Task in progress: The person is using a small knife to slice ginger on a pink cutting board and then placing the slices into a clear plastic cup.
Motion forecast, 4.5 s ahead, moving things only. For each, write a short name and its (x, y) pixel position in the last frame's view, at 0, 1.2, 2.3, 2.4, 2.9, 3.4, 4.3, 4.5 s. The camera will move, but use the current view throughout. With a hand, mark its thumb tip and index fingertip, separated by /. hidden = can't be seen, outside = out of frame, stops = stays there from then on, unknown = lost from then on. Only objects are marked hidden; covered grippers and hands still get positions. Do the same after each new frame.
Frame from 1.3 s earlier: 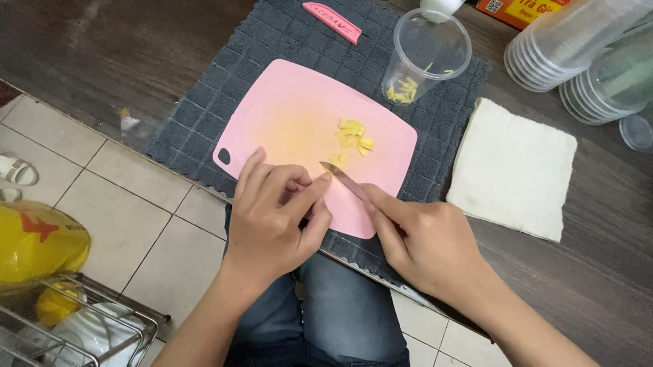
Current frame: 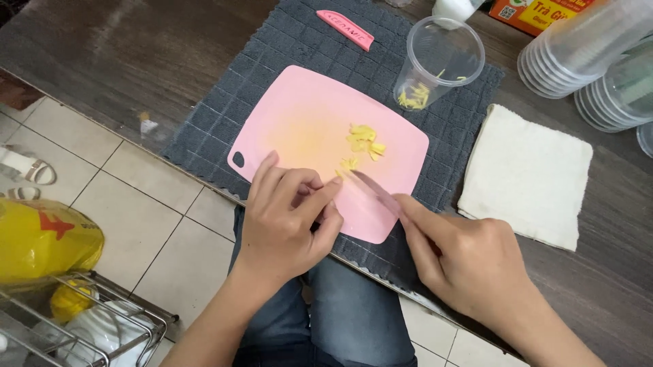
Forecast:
small knife with pink handle: (386, 198) (369, 196) (381, 197) (373, 201) (380, 198) (372, 202) (367, 200) (367, 200)
right hand: (410, 226)/(397, 198) (392, 226)/(380, 199) (406, 228)/(392, 197) (399, 228)/(384, 203) (400, 225)/(389, 204) (394, 228)/(383, 204) (388, 227)/(377, 202) (391, 230)/(376, 202)

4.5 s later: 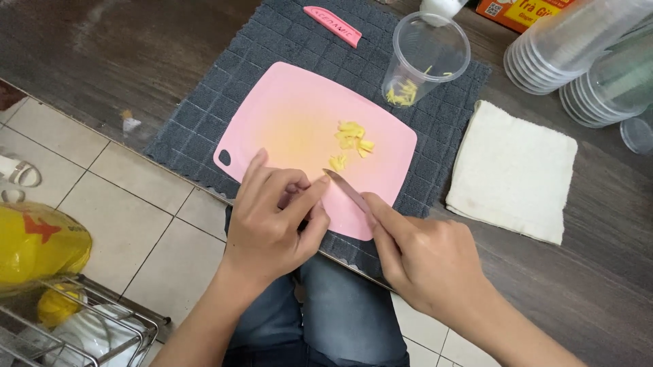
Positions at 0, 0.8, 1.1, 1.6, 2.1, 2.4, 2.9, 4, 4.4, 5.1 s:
right hand: (380, 227)/(365, 199) (382, 236)/(367, 205) (384, 229)/(371, 207) (382, 229)/(373, 203) (381, 225)/(372, 202) (379, 224)/(371, 201) (383, 223)/(370, 196) (371, 225)/(357, 198) (367, 227)/(354, 198) (385, 225)/(370, 196)

